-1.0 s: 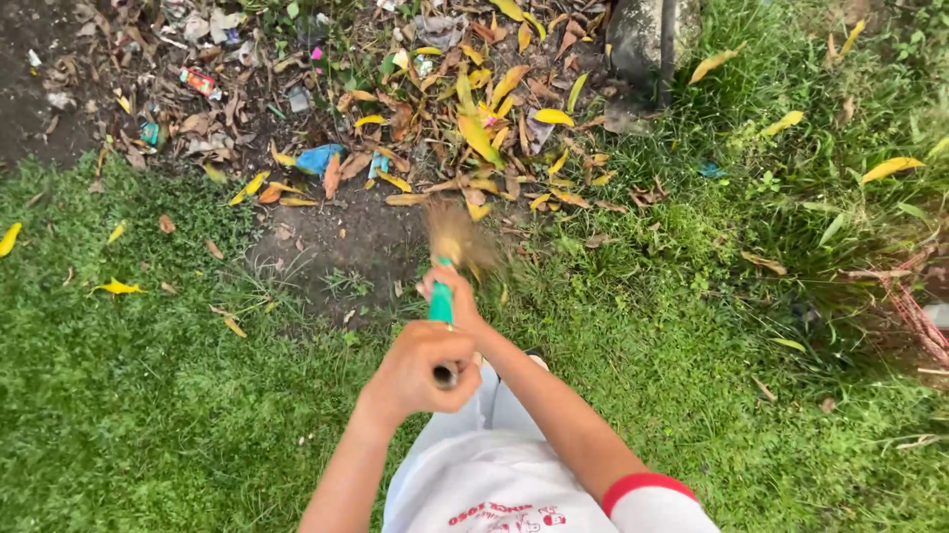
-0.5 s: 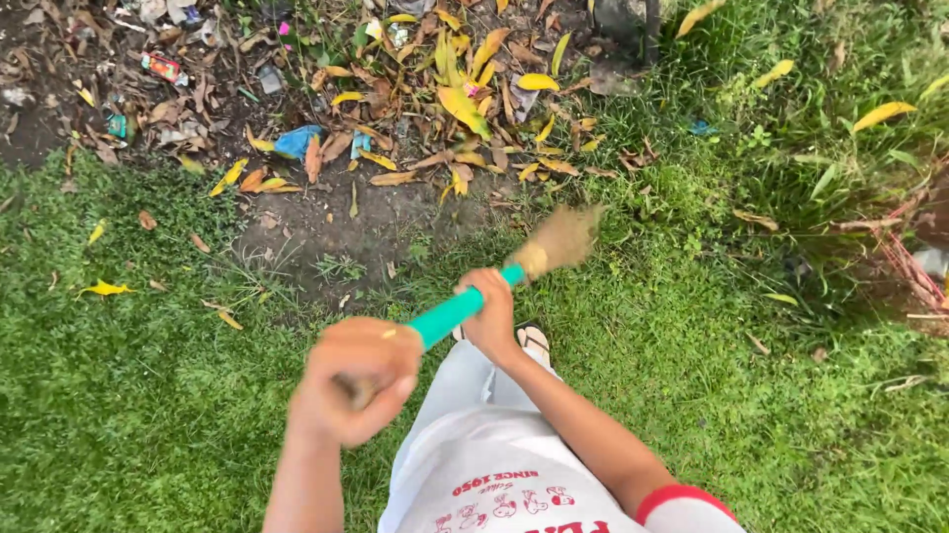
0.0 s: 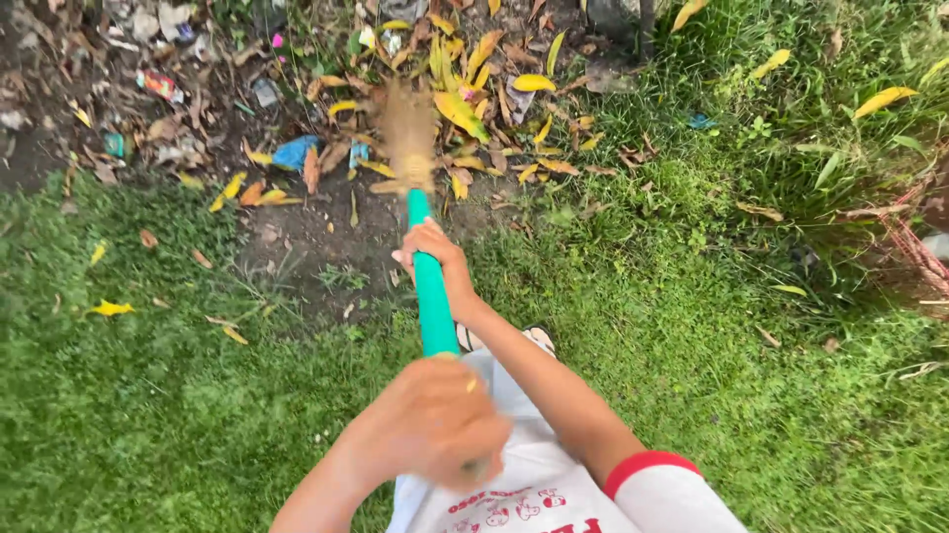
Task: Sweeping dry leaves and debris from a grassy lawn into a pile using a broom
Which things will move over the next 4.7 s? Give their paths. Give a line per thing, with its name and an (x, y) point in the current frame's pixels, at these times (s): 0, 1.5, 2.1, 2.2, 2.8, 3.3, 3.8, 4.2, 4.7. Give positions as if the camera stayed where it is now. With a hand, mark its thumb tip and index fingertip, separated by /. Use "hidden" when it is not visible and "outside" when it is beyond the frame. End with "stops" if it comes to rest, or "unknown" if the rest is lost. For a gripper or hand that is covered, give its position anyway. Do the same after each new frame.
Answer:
stick broom with green handle: (424, 249) (547, 105) (616, 125) (591, 113) (545, 92) (423, 58) (458, 143) (393, 58) (426, 71)
bunch of yellow and brown leaves: (452, 101) outside outside outside outside outside outside outside outside
pink and white wrapper: (469, 93) outside outside outside outside outside outside stops
left hand: (501, 429)/(471, 442) (620, 163)/(600, 170) (587, 111)/(556, 132) (585, 126)/(561, 138) (508, 35)/(477, 91) (512, 133)/(498, 141) (476, 136)/(459, 149) (522, 154)/(493, 176) (470, 105)/(452, 118)
right hand: (396, 258)/(409, 268) (516, 130)/(515, 131) (571, 161)/(579, 154) (555, 141)/(568, 141) (513, 160)/(506, 149) (406, 99)/(409, 108) (444, 174)/(445, 177) (372, 102)/(388, 118) (426, 93)/(430, 101)

